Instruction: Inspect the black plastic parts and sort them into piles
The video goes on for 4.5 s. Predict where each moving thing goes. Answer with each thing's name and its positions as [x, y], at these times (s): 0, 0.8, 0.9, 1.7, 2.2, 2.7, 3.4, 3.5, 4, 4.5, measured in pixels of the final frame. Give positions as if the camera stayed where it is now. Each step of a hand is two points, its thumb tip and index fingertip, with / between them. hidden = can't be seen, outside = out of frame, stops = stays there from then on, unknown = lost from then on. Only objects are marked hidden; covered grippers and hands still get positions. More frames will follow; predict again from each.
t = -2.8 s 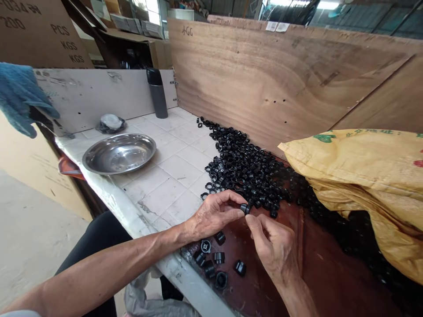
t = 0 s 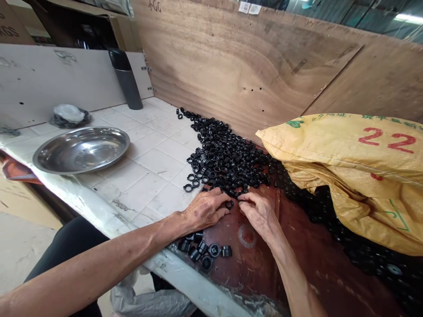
black plastic ring: [229, 204] [228, 199] [227, 198] [216, 238] stops
black plastic cap: [239, 200] [232, 199] [233, 197] [228, 196] [229, 199] [228, 196] [226, 195] [227, 195] [227, 197] [226, 202]
left hand: [226, 209]/[232, 201] [231, 205]/[230, 197] [231, 203]/[229, 196] [229, 203]/[228, 195] [231, 203]/[229, 196] [229, 201]/[228, 193] [228, 200]/[226, 193] [228, 200]/[226, 192] [229, 202]/[227, 193] [223, 206]/[227, 199]
right hand: [242, 203]/[239, 200] [234, 201]/[234, 194] [233, 199]/[235, 193] [230, 197]/[232, 206] [234, 196]/[233, 207] [232, 198]/[230, 208] [232, 197]/[233, 210] [231, 199]/[233, 210] [229, 200]/[230, 201] [227, 199]/[229, 208]

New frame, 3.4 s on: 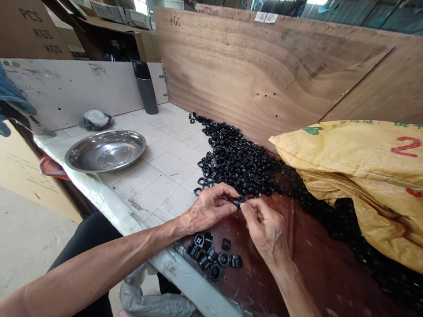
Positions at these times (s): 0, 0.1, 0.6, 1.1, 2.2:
bunch of black plastic caps: [211, 254] [211, 254] [211, 254] [211, 254] [220, 267]
left hand: [241, 207]/[238, 199] [240, 206]/[238, 198] [242, 210]/[239, 199] [235, 213]/[239, 205] [231, 272]/[233, 230]
right hand: [244, 204]/[245, 218] [243, 206]/[245, 217] [242, 207]/[242, 207] [239, 205]/[241, 215] [236, 229]/[236, 230]

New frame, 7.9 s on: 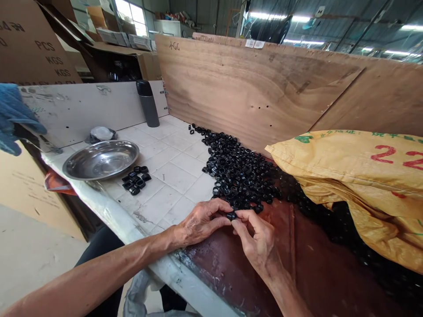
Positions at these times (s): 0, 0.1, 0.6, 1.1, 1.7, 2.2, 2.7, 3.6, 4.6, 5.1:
black plastic cap with cross insert: [231, 216] [231, 218] [231, 233] [208, 270] stops
black plastic ring: hidden hidden hidden hidden hidden hidden [236, 232] [230, 221] [241, 245] [241, 245]
black plastic cap: hidden hidden hidden hidden hidden hidden [261, 203] [237, 219] [231, 216] [231, 218]
left hand: [229, 221]/[232, 213] [228, 224]/[233, 214] [225, 236]/[233, 235] [221, 221]/[212, 215] [230, 234]/[231, 226] [236, 242]/[234, 222] [238, 239]/[237, 226] [229, 228]/[233, 218] [234, 224]/[232, 214] [233, 224]/[232, 215]
right hand: [236, 220]/[233, 219] [234, 221]/[233, 222] [233, 224]/[239, 243] [238, 222]/[237, 223] [264, 201]/[273, 189] [253, 202]/[253, 194] [264, 204]/[262, 204] [240, 217]/[240, 215] [236, 217]/[235, 216] [236, 221]/[233, 218]

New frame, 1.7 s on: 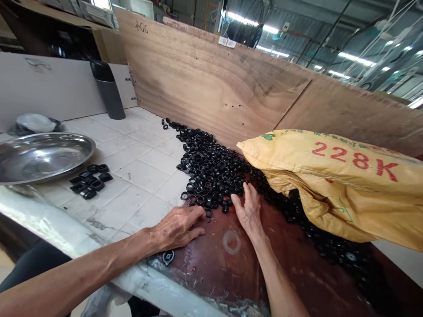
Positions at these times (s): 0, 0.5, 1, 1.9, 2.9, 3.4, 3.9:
black plastic ring: hidden hidden [208, 226] [201, 216] [210, 237] stops
black plastic cap: hidden hidden [232, 198] [205, 215] [200, 212] stops
left hand: [202, 229]/[203, 221] [208, 236]/[207, 217] [210, 233]/[210, 221] [200, 223]/[204, 213] [203, 218]/[202, 209] stops
right hand: [234, 195]/[243, 183] [224, 196]/[226, 188] [233, 196]/[232, 197] [210, 211]/[211, 209] [206, 212]/[206, 211] [207, 215]/[204, 213] [206, 215]/[204, 207]

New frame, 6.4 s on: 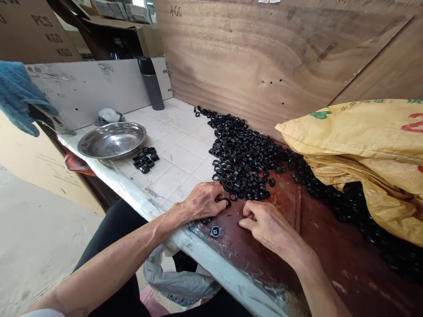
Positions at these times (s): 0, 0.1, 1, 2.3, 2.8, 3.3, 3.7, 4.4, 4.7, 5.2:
black plastic cap: [227, 203] [228, 202] [232, 209] [234, 194] [235, 194] [236, 193] [235, 193] [235, 193] [237, 208] [213, 224]
left hand: [225, 201]/[222, 202] [224, 201]/[223, 198] [228, 212]/[235, 206] [232, 200]/[234, 194] unknown
right hand: [245, 218]/[248, 223] [242, 209]/[247, 217] [242, 208]/[237, 202] [240, 200]/[239, 200] unknown

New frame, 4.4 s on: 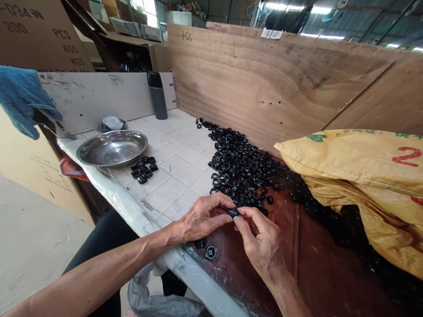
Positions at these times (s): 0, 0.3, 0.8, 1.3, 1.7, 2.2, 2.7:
black plastic cap: [233, 212] [235, 228] [210, 244] stops
black plastic cap: hidden hidden hidden [248, 220] [238, 215] [233, 216] [235, 215]
left hand: [232, 219]/[235, 210] [229, 234]/[236, 227] [233, 221]/[237, 219] [227, 222]/[232, 215] [227, 228]/[233, 214] [230, 225]/[232, 209] [233, 222]/[233, 213]
right hand: [238, 218]/[237, 213] [241, 215]/[243, 228] [251, 225]/[254, 220] [246, 223]/[248, 223] [237, 219]/[235, 212] [236, 219]/[233, 213] [235, 217]/[238, 216]

